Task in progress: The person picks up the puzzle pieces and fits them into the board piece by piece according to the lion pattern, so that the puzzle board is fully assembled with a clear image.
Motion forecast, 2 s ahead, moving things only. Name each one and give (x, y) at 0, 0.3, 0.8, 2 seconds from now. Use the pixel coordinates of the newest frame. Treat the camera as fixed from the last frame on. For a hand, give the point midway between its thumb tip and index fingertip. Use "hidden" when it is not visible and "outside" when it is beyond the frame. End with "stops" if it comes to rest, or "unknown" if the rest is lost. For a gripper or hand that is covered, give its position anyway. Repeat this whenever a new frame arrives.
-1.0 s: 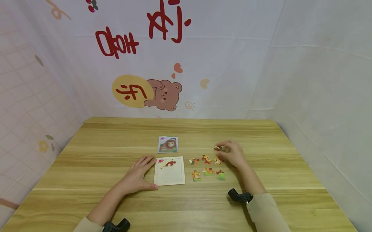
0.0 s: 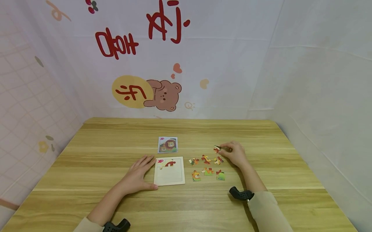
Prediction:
puzzle piece with dark green corner and red patch: (217, 149) (215, 149) (206, 150) (180, 160)
right hand: (220, 150) (218, 150) (208, 152) (182, 163)

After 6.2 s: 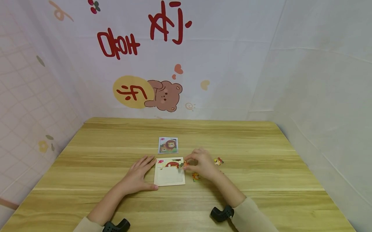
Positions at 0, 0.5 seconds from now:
green, white and orange puzzle piece: (183, 165) (172, 168)
right hand: (183, 167) (171, 171)

